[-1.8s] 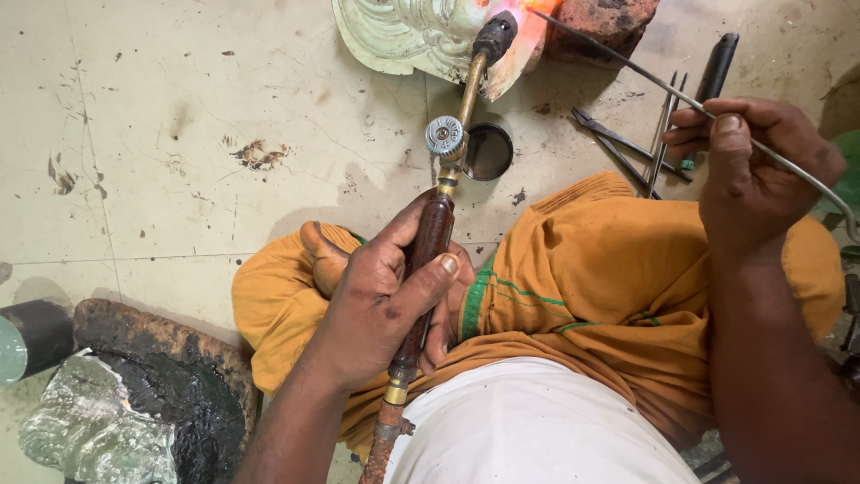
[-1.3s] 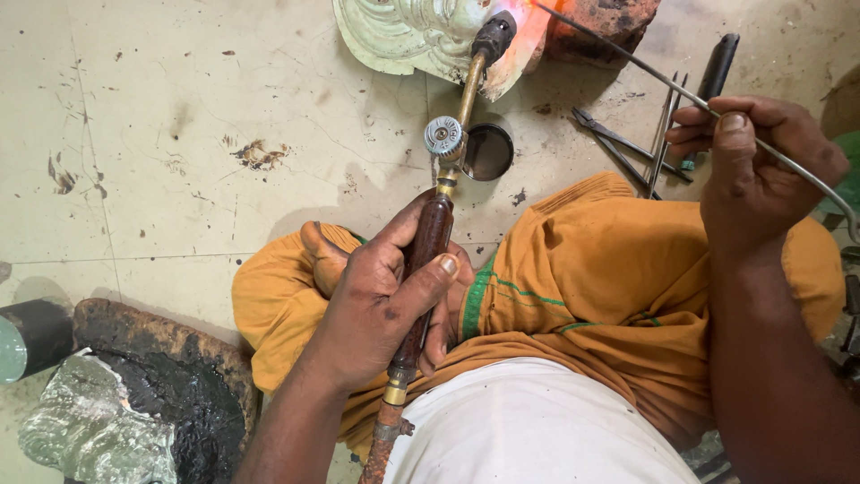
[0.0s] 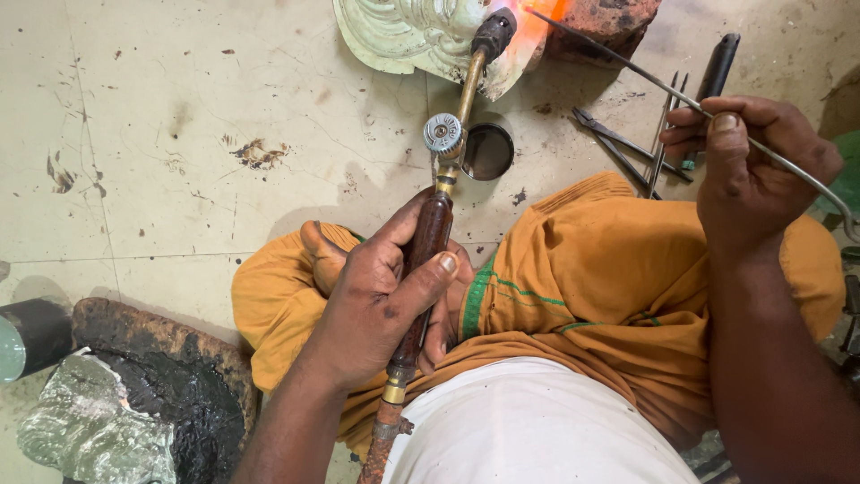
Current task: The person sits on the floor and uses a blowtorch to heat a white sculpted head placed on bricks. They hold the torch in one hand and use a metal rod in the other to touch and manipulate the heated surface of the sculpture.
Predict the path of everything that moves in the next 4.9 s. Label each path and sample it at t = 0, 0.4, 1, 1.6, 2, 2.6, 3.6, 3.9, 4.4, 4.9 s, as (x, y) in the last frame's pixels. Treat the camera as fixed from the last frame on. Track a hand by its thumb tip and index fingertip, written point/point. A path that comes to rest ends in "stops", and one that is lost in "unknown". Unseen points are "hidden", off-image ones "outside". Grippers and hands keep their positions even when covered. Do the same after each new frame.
brass blowtorch with brown handle: (442, 191) (441, 191) (414, 183) (357, 173) (387, 213) (337, 193) (423, 250) (447, 262) (409, 242) (397, 226)
long thin metal rod with looped end: (700, 108) (701, 109) (705, 109) (668, 213) (587, 230) (585, 235) (471, 212) stops
left hand: (451, 257)/(459, 206) (449, 257)/(459, 209) (423, 261)/(430, 198) (370, 268)/(367, 170) (377, 304)/(394, 217) (337, 272)/(346, 202) (416, 322)/(442, 268) (432, 350)/(458, 253) (429, 302)/(420, 231) (415, 285)/(402, 224)
right hand: (732, 108)/(707, 115) (732, 109)/(709, 113) (741, 110)/(715, 115) (701, 233)/(690, 215) (604, 249)/(593, 233) (604, 264)/(596, 248) (519, 271)/(510, 224) (450, 308)/(453, 235) (422, 260)/(418, 199) (730, 139)/(760, 106)

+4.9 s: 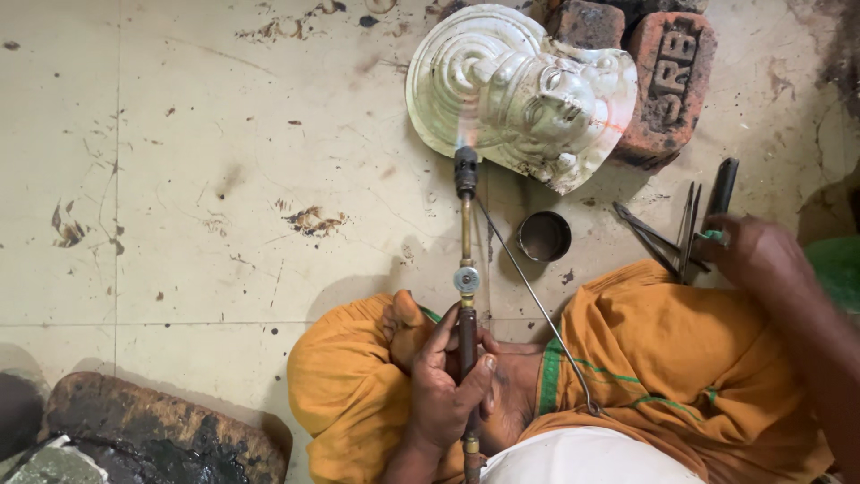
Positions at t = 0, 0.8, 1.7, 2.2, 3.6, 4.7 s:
brass blowtorch with brown handle: (466, 301) (460, 289) (471, 292) (473, 287) (478, 287) (481, 283)
long metal tweezers: (688, 231) (688, 231) (590, 251) (584, 247) (686, 124) (678, 108)
left hand: (490, 360)/(467, 298) (487, 348)/(465, 293) (497, 348)/(475, 292) (500, 342)/(476, 289) (502, 343)/(482, 286) (506, 343)/(482, 284)
right hand: (695, 243)/(711, 221) (713, 221)/(724, 209) (603, 256)/(598, 258) (590, 251)/(583, 248) (712, 141)/(713, 131) (734, 108)/(744, 129)

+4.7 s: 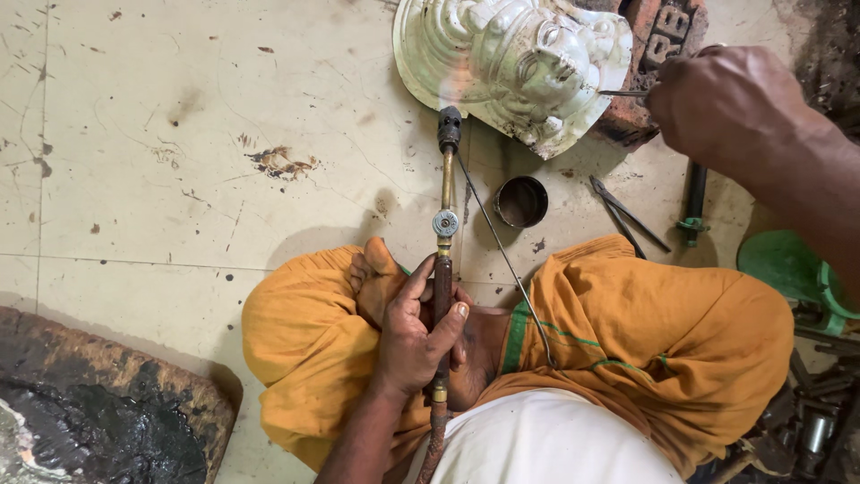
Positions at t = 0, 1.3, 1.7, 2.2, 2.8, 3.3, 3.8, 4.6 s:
long metal tweezers: (648, 93) (649, 85) (651, 82) (647, 77) (646, 79) (645, 80) (679, 90) (547, 225)
right hand: (694, 101)/(699, 123) (679, 69)/(677, 81) (673, 60)/(686, 83) (673, 61)/(685, 80) (670, 63)/(682, 79) (669, 66)/(681, 79) (713, 95)/(713, 90) (560, 228)/(561, 238)

